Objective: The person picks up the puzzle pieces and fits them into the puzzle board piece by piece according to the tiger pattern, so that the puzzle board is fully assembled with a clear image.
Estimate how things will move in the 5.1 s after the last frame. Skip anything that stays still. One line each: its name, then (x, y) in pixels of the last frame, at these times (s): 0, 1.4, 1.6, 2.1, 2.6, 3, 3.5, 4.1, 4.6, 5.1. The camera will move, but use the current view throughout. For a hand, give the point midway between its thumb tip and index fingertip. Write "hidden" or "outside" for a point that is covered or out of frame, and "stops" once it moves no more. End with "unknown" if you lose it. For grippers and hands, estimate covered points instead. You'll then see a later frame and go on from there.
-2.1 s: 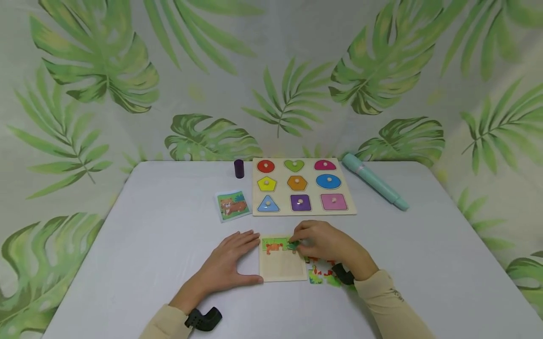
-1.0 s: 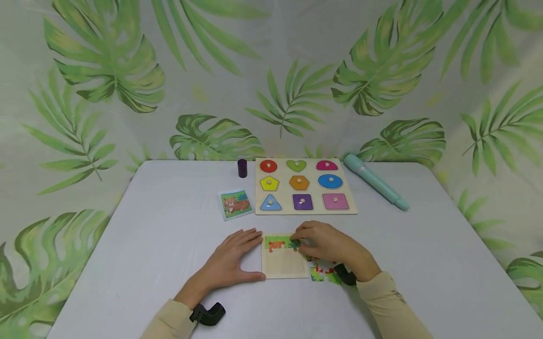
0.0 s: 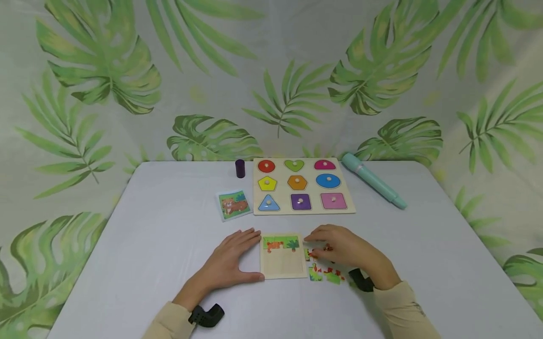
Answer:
tiger cheek and grass puzzle piece: (311, 255) (313, 255) (313, 255) (312, 253) (310, 251) (307, 249) (296, 245) (289, 245) (281, 247) (275, 250)
right hand: (312, 248) (315, 255) (315, 256) (316, 253) (313, 249) (309, 249) (299, 247) (291, 246) (284, 249) (280, 251)

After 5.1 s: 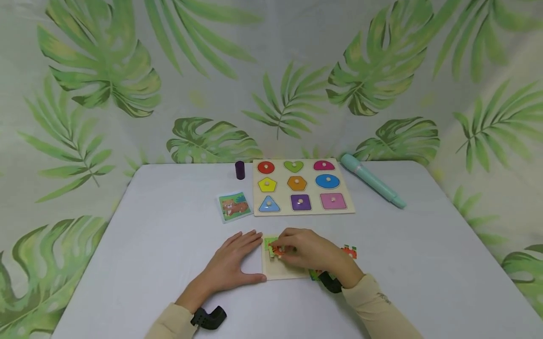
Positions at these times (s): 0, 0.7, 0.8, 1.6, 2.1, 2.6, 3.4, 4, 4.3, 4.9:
right hand: (280, 251) (276, 255) (276, 256) (275, 257) (275, 256) (288, 250) (307, 246) (327, 240) (332, 243) (337, 247)

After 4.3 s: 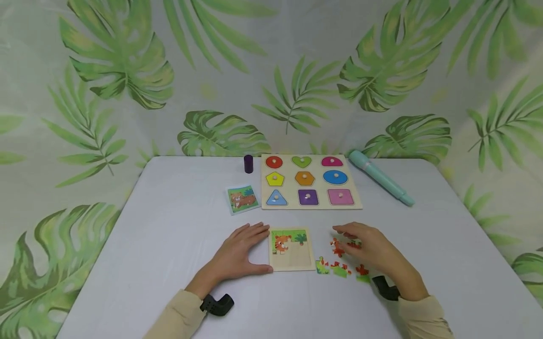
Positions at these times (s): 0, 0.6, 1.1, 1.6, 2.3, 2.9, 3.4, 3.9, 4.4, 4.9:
orange tiger face and chest puzzle piece: (338, 248) (338, 248) (337, 248) (337, 248) (338, 246) (333, 243) (329, 239) (322, 235) (316, 235) (311, 236)
right hand: (339, 238) (343, 243) (342, 243) (343, 245) (342, 244) (338, 241) (334, 238) (327, 234) (321, 234) (315, 234)

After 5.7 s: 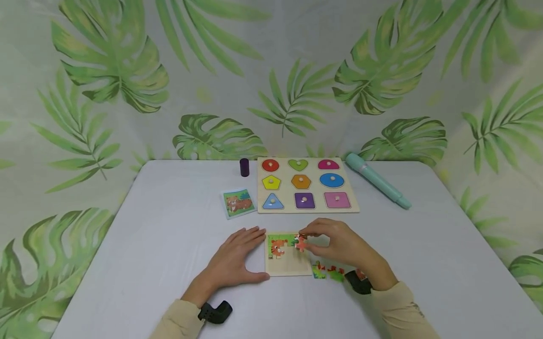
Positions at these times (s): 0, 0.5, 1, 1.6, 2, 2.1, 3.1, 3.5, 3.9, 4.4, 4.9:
orange tiger face and chest puzzle piece: (301, 243) (296, 244) (293, 248) (286, 252) stops
right hand: (305, 241) (301, 243) (297, 245) (290, 251) (291, 254) (290, 253) (291, 255) (296, 252) (313, 247) (328, 246) (336, 246)

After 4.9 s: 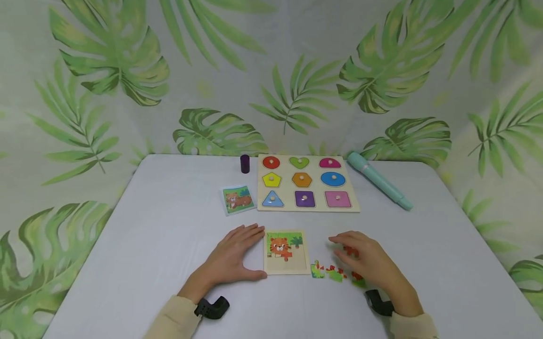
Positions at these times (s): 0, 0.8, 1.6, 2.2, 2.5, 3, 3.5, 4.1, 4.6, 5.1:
orange tiger back puzzle piece: (351, 250) (351, 250) (351, 250) (352, 249) (351, 250) (350, 248) (349, 248) (347, 245) (342, 240) (337, 234)
right hand: (335, 246) (344, 245) (354, 248) (356, 248) (357, 248) (355, 249) (353, 247) (350, 246) (346, 241) (341, 235)

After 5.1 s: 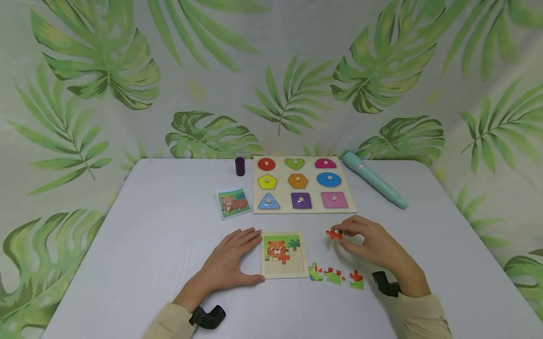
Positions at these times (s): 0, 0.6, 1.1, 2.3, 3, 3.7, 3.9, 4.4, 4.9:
orange tiger back puzzle piece: (334, 235) (326, 232) (315, 232) (300, 246) (295, 252) stops
right hand: (339, 236) (331, 235) (321, 234) (303, 246) (298, 253) stops

